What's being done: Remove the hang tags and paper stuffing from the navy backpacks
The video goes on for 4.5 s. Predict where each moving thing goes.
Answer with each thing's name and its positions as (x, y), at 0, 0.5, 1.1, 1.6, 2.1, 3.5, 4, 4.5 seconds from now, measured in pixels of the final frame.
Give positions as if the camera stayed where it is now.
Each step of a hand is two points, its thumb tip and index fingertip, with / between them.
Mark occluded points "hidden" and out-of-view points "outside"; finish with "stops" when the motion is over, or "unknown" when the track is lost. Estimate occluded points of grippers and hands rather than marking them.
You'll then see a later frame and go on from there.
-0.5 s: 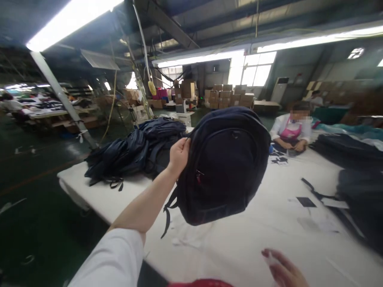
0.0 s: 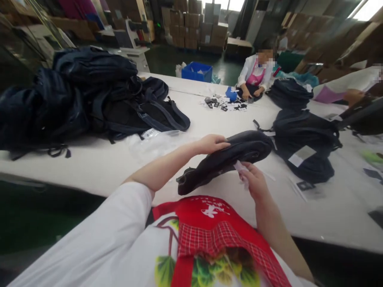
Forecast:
navy backpack: (227, 158) (241, 161) (221, 152) (222, 152) (198, 176) (203, 176) (211, 179) (207, 178)
crumpled white paper: (242, 172) (253, 180) (250, 170) (250, 155) (228, 158) (220, 161) (204, 171) (205, 171)
left hand: (228, 146)/(226, 149) (217, 171)/(218, 171) (192, 140)/(190, 132) (211, 169)/(211, 156) (211, 154)/(208, 162) (213, 159)/(211, 166) (214, 163)/(219, 165) unknown
right hand: (240, 170)/(239, 168) (253, 167)/(253, 170) (248, 162)/(248, 163) (248, 141)/(249, 150) (230, 150)/(232, 156) (217, 155)/(219, 160) (201, 177)/(206, 176) (202, 176)/(201, 175)

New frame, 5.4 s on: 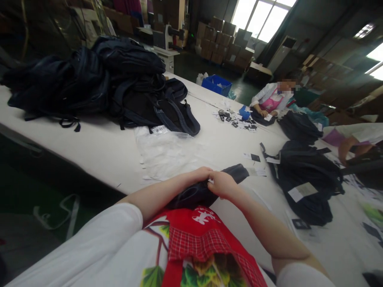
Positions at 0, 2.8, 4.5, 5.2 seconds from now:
navy backpack: (206, 190) (227, 194) (182, 177) (198, 167)
left hand: (213, 175)/(214, 179) (220, 166)/(223, 171) (211, 163)/(208, 163) unknown

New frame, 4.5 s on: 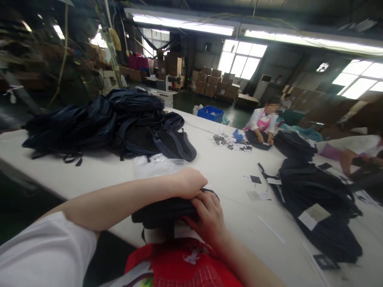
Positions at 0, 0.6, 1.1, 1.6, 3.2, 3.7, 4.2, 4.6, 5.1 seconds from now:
navy backpack: (174, 207) (188, 195) (208, 188) (205, 186) hidden hidden (174, 194) (166, 194) (167, 199)
black and white hang tags: (257, 195) (257, 195) hidden hidden (260, 190) (257, 187) (240, 175) (219, 175) (205, 183)
right hand: (186, 215)/(189, 200) (194, 198)/(199, 190) (235, 183)/(240, 182) (228, 188)/(231, 182) (248, 195)/(252, 194) (262, 195)/(259, 194) (251, 182)/(247, 180) (232, 181)/(230, 178) (212, 188)/(216, 179)

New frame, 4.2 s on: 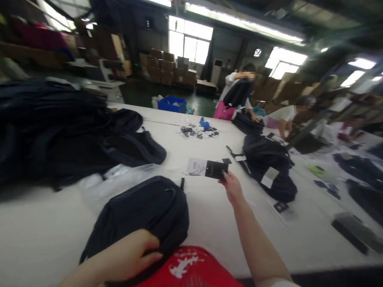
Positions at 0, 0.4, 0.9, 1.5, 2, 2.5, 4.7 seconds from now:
navy backpack: (141, 219) (123, 234) (127, 239) stops
black and white hang tags: (211, 169) (189, 178) (173, 196) (190, 185) (174, 201) (167, 209) (187, 212)
left hand: (160, 257)/(148, 270) (172, 202)/(170, 184) (178, 194)/(176, 189) (173, 208)/(181, 195) (164, 188)/(169, 182) (159, 195)/(166, 184) unknown
right hand: (222, 172)/(218, 170) (204, 179)/(202, 175) (185, 194)/(188, 180) (197, 181)/(196, 175) (186, 192)/(183, 187) (181, 201)/(180, 199) (187, 201)/(185, 199)

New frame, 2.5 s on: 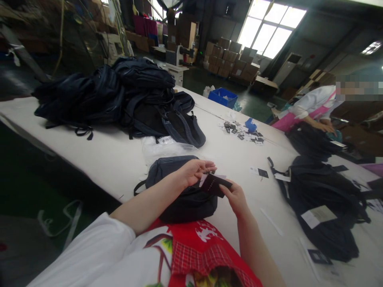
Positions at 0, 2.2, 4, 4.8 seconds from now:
navy backpack: (181, 191) (181, 191) (185, 186) (193, 181)
black and white hang tags: (215, 184) (218, 195) hidden hidden
right hand: (221, 185)/(218, 183) (225, 188)/(222, 186) (206, 220)/(208, 224) unknown

